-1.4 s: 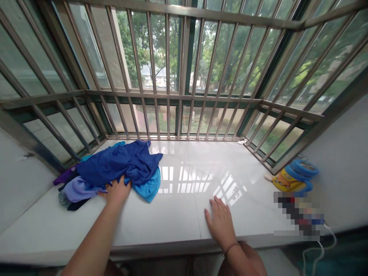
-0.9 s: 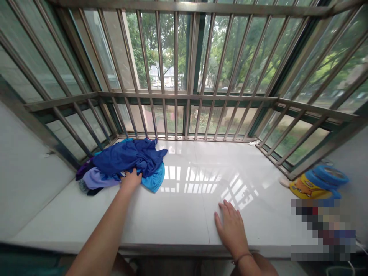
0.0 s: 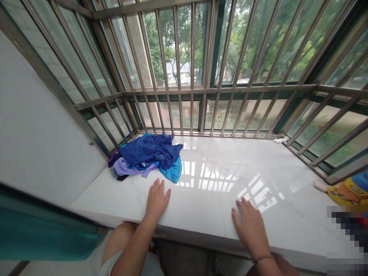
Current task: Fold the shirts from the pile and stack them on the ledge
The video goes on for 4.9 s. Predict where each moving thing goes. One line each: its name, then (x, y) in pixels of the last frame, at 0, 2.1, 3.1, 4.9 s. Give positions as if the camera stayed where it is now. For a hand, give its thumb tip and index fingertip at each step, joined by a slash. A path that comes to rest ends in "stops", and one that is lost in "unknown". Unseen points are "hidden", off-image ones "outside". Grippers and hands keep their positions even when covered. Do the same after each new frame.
blue Yantai Marathon T-shirt: (173, 170) (218, 223) (209, 210) (215, 228)
left hand: (167, 189)/(163, 181) (167, 184)/(170, 188) (159, 174)/(158, 180) (173, 238)/(173, 238)

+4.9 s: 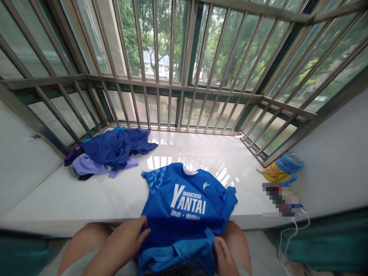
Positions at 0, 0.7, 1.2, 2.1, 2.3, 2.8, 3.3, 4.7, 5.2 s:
blue Yantai Marathon T-shirt: (187, 211) (186, 205) (185, 209) (184, 184) (185, 187) (183, 187) (182, 188) (184, 190) (184, 190)
left hand: (148, 227)/(148, 227) (155, 190)/(156, 182) (142, 191)/(142, 193) (173, 157)/(170, 152) (178, 169)/(174, 162) (170, 185)/(166, 173) (167, 195)/(165, 182) (150, 183)/(151, 184) (146, 183)/(146, 177)
right hand: (212, 237)/(208, 241) (220, 197)/(223, 191) (230, 202)/(231, 204) (196, 160)/(199, 155) (193, 170)/(197, 164) (189, 190)/(194, 179) (188, 202)/(192, 190) (190, 196)/(193, 188) (190, 196)/(192, 188)

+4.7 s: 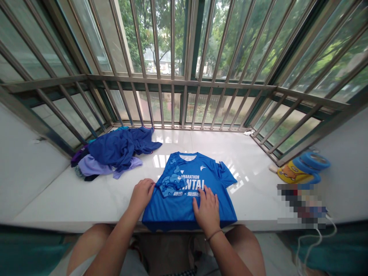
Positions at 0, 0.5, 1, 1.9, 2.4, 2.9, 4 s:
left hand: (154, 184)/(156, 185) (150, 184)/(150, 178) (168, 176)/(173, 173) (162, 160)/(161, 154) (165, 156)/(165, 156) (166, 163)/(168, 158) (176, 178)/(173, 166)
right hand: (196, 198)/(199, 189) (196, 199)/(198, 189) (196, 198)/(198, 189) (196, 199)/(198, 190) (197, 199)/(198, 190) (196, 199)/(197, 190) (219, 180)/(220, 175)

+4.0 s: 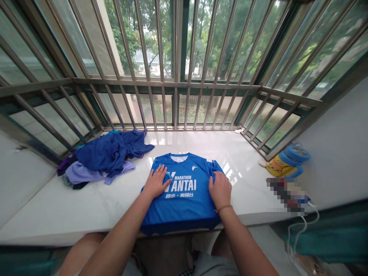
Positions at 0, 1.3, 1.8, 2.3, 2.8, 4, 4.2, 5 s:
right hand: (211, 178)/(212, 174) (222, 167)/(225, 169) (185, 202)/(187, 204) (203, 192)/(205, 189) (206, 192)/(206, 193) (215, 190)/(213, 188) (213, 192)/(210, 186) (217, 189)/(213, 186)

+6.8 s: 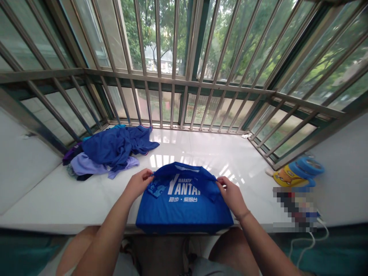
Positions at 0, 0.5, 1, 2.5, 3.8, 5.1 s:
left hand: (154, 177)/(154, 176) (149, 190)/(154, 187) (159, 192)/(159, 180) (142, 201)/(146, 198) (157, 175)/(150, 167) (151, 174)/(156, 172)
right hand: (217, 182)/(216, 181) (216, 191)/(213, 186) (207, 185)/(207, 175) (215, 216)/(211, 210) (206, 175)/(209, 167) (221, 177)/(218, 175)

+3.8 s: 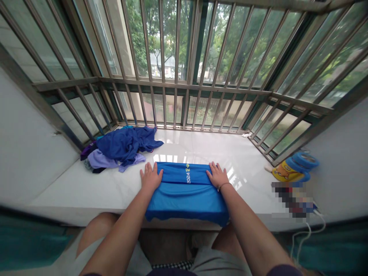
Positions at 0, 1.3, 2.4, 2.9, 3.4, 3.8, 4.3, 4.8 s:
blue Yantai Marathon T-shirt: (186, 192) (188, 185) (186, 191) (187, 191) (200, 194) (191, 194) (183, 195) (181, 194)
left hand: (161, 170)/(155, 163) (156, 168)/(160, 166) (144, 192)/(150, 191) (159, 193)/(161, 185) (165, 199)/(169, 194) (156, 189)/(159, 188) (157, 191)/(161, 190) (153, 187)/(156, 186)
right hand: (207, 170)/(209, 163) (220, 171)/(217, 169) (225, 208)/(218, 206) (213, 207)/(209, 196) (235, 189)/(240, 194) (213, 184)/(213, 179) (165, 215)/(160, 202) (190, 180)/(186, 179)

